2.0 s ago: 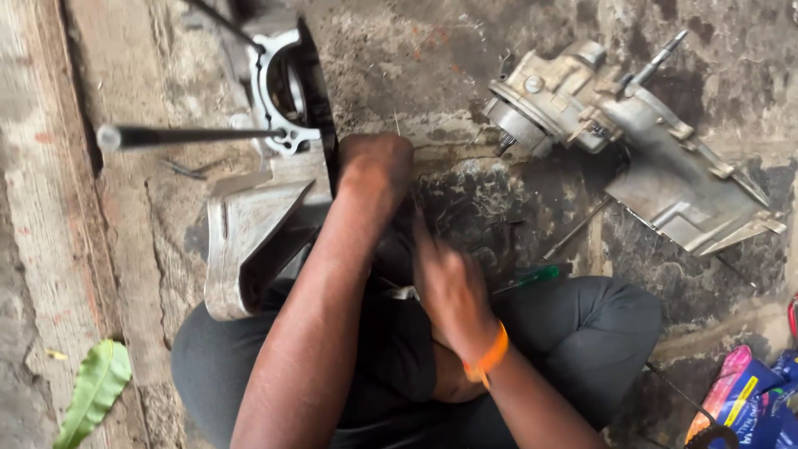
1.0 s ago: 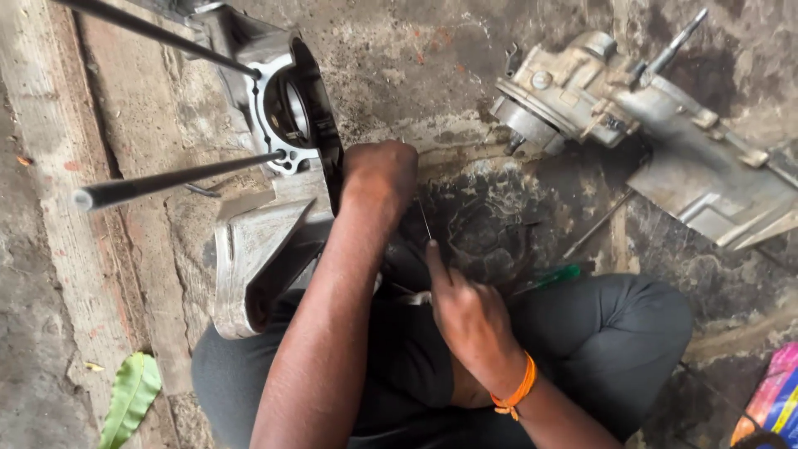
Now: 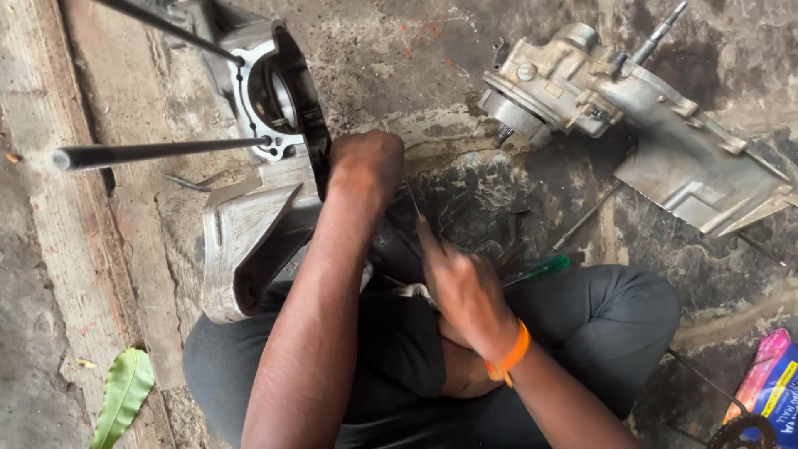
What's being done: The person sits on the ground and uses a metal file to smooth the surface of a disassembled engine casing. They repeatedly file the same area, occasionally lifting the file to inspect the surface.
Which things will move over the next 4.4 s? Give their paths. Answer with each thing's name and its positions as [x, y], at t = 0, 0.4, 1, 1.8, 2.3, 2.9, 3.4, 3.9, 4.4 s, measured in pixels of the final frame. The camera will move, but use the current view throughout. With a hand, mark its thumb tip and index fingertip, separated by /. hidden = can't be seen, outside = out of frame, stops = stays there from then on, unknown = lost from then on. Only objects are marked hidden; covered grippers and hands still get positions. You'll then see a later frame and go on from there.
thin metal saw blade with green tip: [418, 213] [412, 208] [415, 212] [412, 212] [414, 223] [415, 205] [407, 199] [419, 243] [409, 206]
engine casing half with two long studs: [277, 170] [289, 178] [287, 174] [289, 181] [285, 173] [291, 177] [296, 178] [291, 178] [288, 179]
left hand: [384, 171]/[385, 168] [406, 170]/[392, 169] [403, 165]/[394, 167] [415, 169]/[391, 168] [394, 165]/[394, 168] [395, 169]/[393, 170] [396, 185]/[384, 177] [395, 169]/[390, 172] [401, 171]/[391, 173]
right hand: [436, 258]/[425, 215] [425, 238]/[413, 198] [434, 252]/[422, 208] [430, 260]/[414, 216] [430, 263]/[416, 219] [426, 246]/[415, 207] [429, 248]/[414, 209] [431, 279]/[423, 237] [423, 255]/[411, 209]

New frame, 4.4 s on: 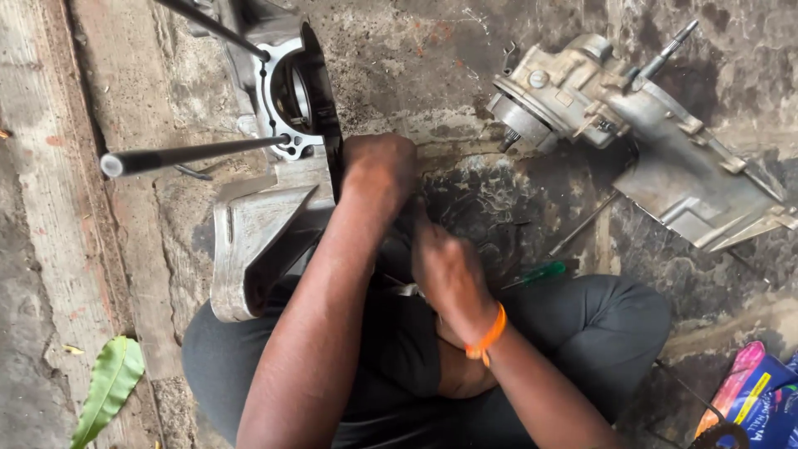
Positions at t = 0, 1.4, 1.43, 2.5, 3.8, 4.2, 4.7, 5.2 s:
thin metal saw blade with green tip: [419, 206] [432, 273] [441, 290] [462, 193] [448, 207] [447, 214] [452, 215] [468, 197]
engine casing half with two long studs: [293, 171] [277, 168] [277, 167] [272, 183] [285, 165] [286, 165] [286, 172] [300, 193]
left hand: [408, 169]/[397, 170] [385, 165]/[383, 165] [385, 168]/[384, 166] [385, 173]/[388, 175] [394, 180]/[410, 169] [390, 186]/[388, 191] [394, 180]/[394, 157] [400, 184]/[400, 180]
right hand: [430, 255]/[421, 209] [448, 328]/[439, 284] [456, 339]/[450, 296] [463, 217]/[467, 187] [453, 228]/[451, 202] [453, 238]/[451, 209] [455, 236]/[455, 199] [480, 209]/[471, 194]

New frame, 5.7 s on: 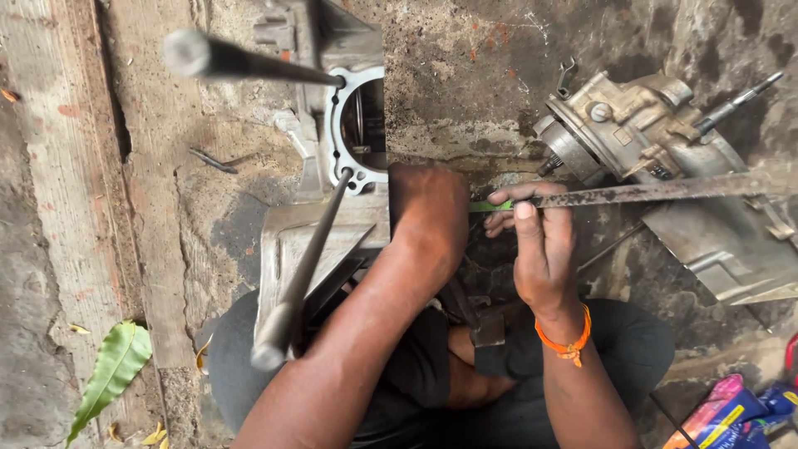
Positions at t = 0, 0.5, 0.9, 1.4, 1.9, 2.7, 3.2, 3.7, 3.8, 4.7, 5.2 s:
thin metal saw blade with green tip: [598, 196] [586, 202] [585, 210] [594, 211] [592, 218] [550, 165] [560, 217] [557, 231] [552, 245] [523, 228] [522, 287]
engine casing half with two long studs: [348, 202] [358, 194] [358, 195] [355, 194] [357, 195] [356, 186] [366, 185] [372, 184] [375, 181] [365, 185] [357, 183]
left hand: [440, 209]/[438, 206] [439, 235]/[426, 215] [440, 232]/[428, 217] [439, 235]/[420, 221] [440, 233]/[427, 219] [453, 223]/[439, 210] [461, 232]/[444, 213] [461, 234]/[443, 213] [421, 220]/[407, 203] [463, 226]/[452, 195] [450, 211]/[445, 185]
right hand: [528, 204]/[514, 194] [510, 208]/[499, 197] [508, 211]/[498, 200] [507, 212]/[499, 201] [507, 213]/[501, 201] [484, 200]/[477, 192] [489, 208]/[485, 201] [491, 214]/[484, 211] [495, 227]/[491, 221] [476, 235]/[478, 224] [529, 280]/[519, 254]

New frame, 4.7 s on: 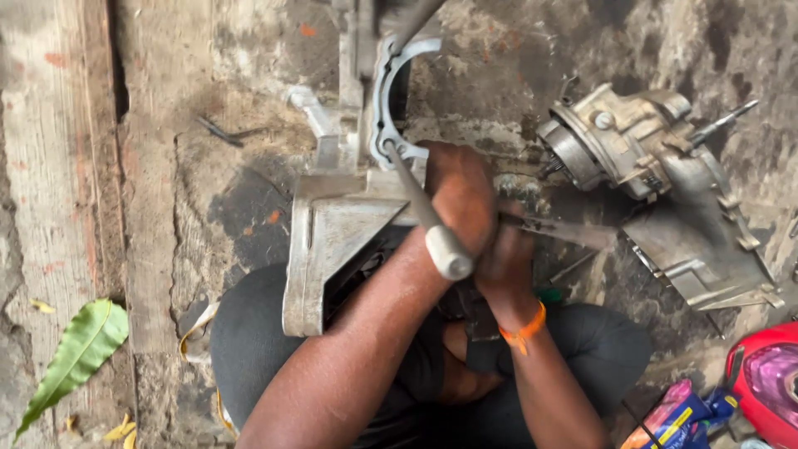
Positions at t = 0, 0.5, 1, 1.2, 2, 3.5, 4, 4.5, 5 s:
thin metal saw blade with green tip: [534, 224] [534, 279] [495, 329] [492, 334] [500, 348] [495, 340] stops
left hand: [472, 222]/[462, 192] [462, 207]/[457, 182] [453, 220]/[449, 186] [467, 209]/[456, 176] [467, 201]/[466, 167] [459, 208]/[449, 187] [457, 208]/[450, 180] [459, 206]/[456, 170] [461, 204]/[457, 170]
right hand: [489, 229]/[490, 220] [540, 272]/[531, 248] [485, 269]/[491, 231] [481, 271]/[486, 239] [474, 269]/[481, 260] [469, 274]/[479, 273] [484, 262]/[485, 247] [485, 261]/[482, 245] [484, 262]/[484, 257]

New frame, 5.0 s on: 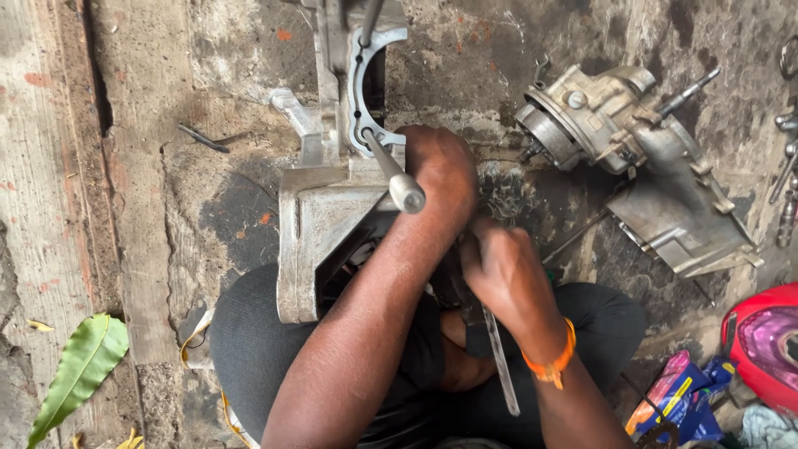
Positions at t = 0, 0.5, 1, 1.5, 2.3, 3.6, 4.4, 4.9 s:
thin metal saw blade with green tip: [486, 309] [476, 300] [483, 308] [477, 313] [478, 313] [475, 303] [467, 314] [464, 295]
engine casing half with two long studs: [360, 167] [349, 170] [347, 165] [343, 167] [344, 166] [350, 164] [345, 167] [344, 167]
right hand: [465, 238]/[465, 234] [454, 240]/[462, 236] [459, 237]/[455, 215] [457, 240]/[453, 228] [462, 240]/[459, 209] [455, 238]/[462, 223] [455, 245]/[460, 229] [458, 250]/[472, 225]

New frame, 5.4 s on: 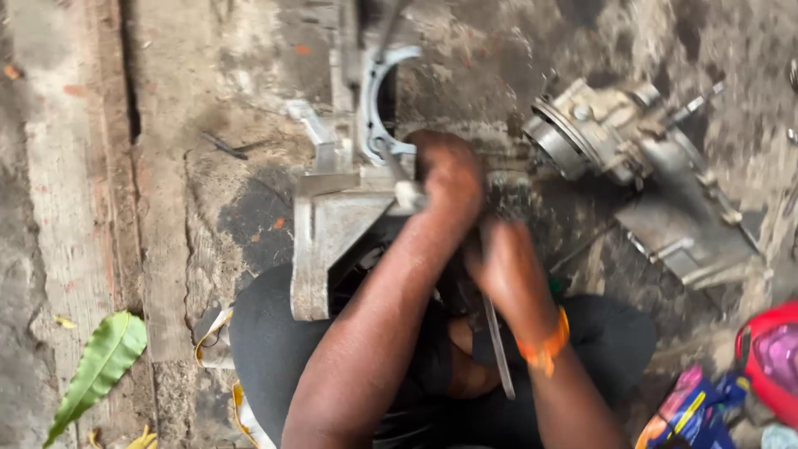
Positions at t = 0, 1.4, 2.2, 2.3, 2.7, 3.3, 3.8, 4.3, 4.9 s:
thin metal saw blade with green tip: [486, 302] [483, 318] [477, 331] [480, 330] [466, 288] [455, 280] [473, 325] [468, 316] [454, 317]
engine casing half with two long studs: [372, 173] [369, 176] [369, 177] [367, 183] [368, 181] [349, 179] [355, 182] [349, 189] [345, 180]
right hand: [471, 241]/[475, 227] [470, 255]/[473, 236] [467, 268]/[471, 240] [467, 265]/[472, 241] [468, 258]/[477, 246] [457, 252]/[465, 237] [460, 262]/[461, 246] [458, 257]/[462, 243] [456, 257]/[458, 234]

